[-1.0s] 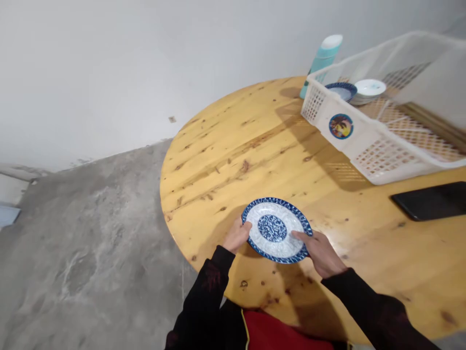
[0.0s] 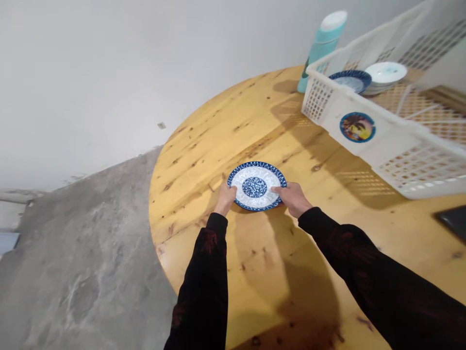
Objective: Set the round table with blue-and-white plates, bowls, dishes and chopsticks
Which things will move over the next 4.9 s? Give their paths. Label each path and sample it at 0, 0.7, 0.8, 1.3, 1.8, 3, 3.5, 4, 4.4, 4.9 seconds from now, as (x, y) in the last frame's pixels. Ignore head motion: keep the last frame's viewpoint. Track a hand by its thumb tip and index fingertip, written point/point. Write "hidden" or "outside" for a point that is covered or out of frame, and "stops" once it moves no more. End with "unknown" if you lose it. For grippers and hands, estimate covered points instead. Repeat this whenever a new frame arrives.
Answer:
blue-and-white plate: (256, 186) (254, 182) (255, 183) (255, 183) (260, 172) (382, 305) (362, 286) (365, 288) (374, 289) (377, 290)
left hand: (236, 189)/(237, 187) (236, 185)/(236, 181) (236, 186)/(236, 181) (229, 185)/(227, 183) (232, 178)/(231, 173) (333, 283)/(331, 271) unknown
right hand: (267, 190)/(270, 189) (268, 186)/(269, 186) (268, 187)/(270, 187) (279, 183)/(279, 181) (293, 183)/(291, 179) (438, 346)/(437, 336) (418, 328)/(417, 316) (438, 334)/(433, 326) outside (422, 341)/(421, 342)

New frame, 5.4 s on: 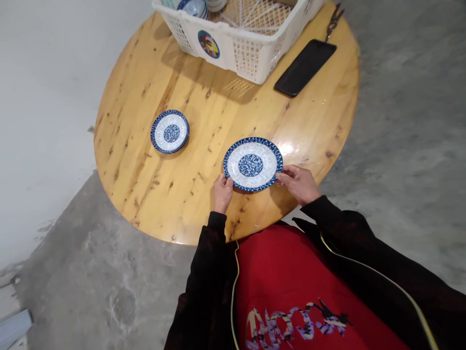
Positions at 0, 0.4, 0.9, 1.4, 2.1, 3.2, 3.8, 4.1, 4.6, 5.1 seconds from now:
right hand: (273, 175)/(275, 175) (273, 172)/(275, 174) (293, 173)/(295, 175) (333, 189)/(335, 189) (311, 202)/(311, 200) (251, 201)/(256, 205) (246, 178)/(248, 182) stops

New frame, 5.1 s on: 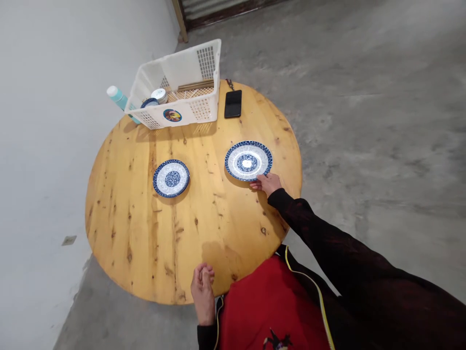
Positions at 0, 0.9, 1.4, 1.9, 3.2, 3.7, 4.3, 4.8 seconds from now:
left hand: (205, 267)/(207, 266) (203, 265)/(206, 265) (203, 265)/(206, 265) (204, 264)/(207, 264) (205, 262)/(207, 262) (205, 262)/(207, 263) (169, 219)/(170, 218) (163, 196)/(165, 194)
right hand: (253, 177)/(257, 176) (254, 179)/(257, 178) (255, 179)/(258, 178) (255, 179)/(259, 178) (252, 179)/(257, 178) (255, 179)/(258, 179) (224, 193)/(226, 192) (193, 181)/(193, 178)

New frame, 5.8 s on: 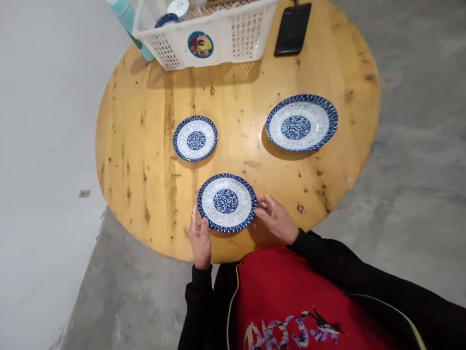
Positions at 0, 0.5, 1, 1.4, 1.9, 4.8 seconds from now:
blue-and-white plate: (226, 202) (223, 219) (219, 217) (220, 216) (218, 211) (184, 245)
left hand: (205, 215)/(196, 204) (205, 225)/(198, 212) unknown
right hand: (252, 209)/(255, 205) (247, 224)/(251, 219) (242, 222)/(247, 217) (246, 220)/(250, 214) (243, 214)/(247, 208) (199, 293)/(203, 275)

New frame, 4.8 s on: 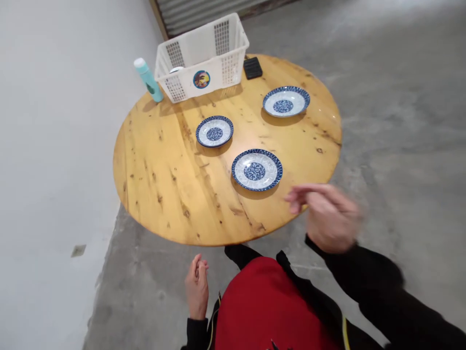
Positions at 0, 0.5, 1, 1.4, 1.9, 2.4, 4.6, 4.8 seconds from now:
blue-and-white plate: (215, 131) (215, 131) (215, 131) (215, 131) (215, 131) (215, 131) (209, 125) (190, 146)
left hand: (202, 260)/(201, 256) (182, 221)/(183, 222) (180, 201)/(183, 203) (177, 204)/(181, 204) (179, 196)/(183, 197) (179, 197)/(183, 199) unknown
right hand: (298, 195)/(287, 194) (252, 184)/(254, 193) (254, 179)/(257, 185) (256, 183)/(257, 186) (255, 184)/(255, 187) (255, 186)/(258, 188) (219, 139)/(222, 133) (202, 161)/(207, 157)

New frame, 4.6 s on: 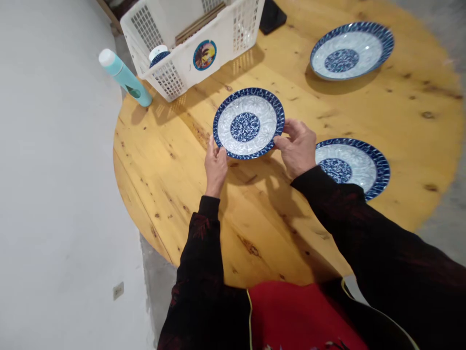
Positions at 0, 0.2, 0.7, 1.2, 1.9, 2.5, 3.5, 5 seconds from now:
blue-and-white plate: (248, 123) (235, 164) (211, 246) (213, 226) (214, 221) (219, 220) stops
right hand: (271, 140)/(272, 128) (261, 181)/(265, 172) (232, 257)/(232, 249) (232, 241)/(233, 234) (233, 237)/(234, 230) (251, 243)/(254, 233) (262, 301)/(259, 292) (217, 245)/(221, 247)

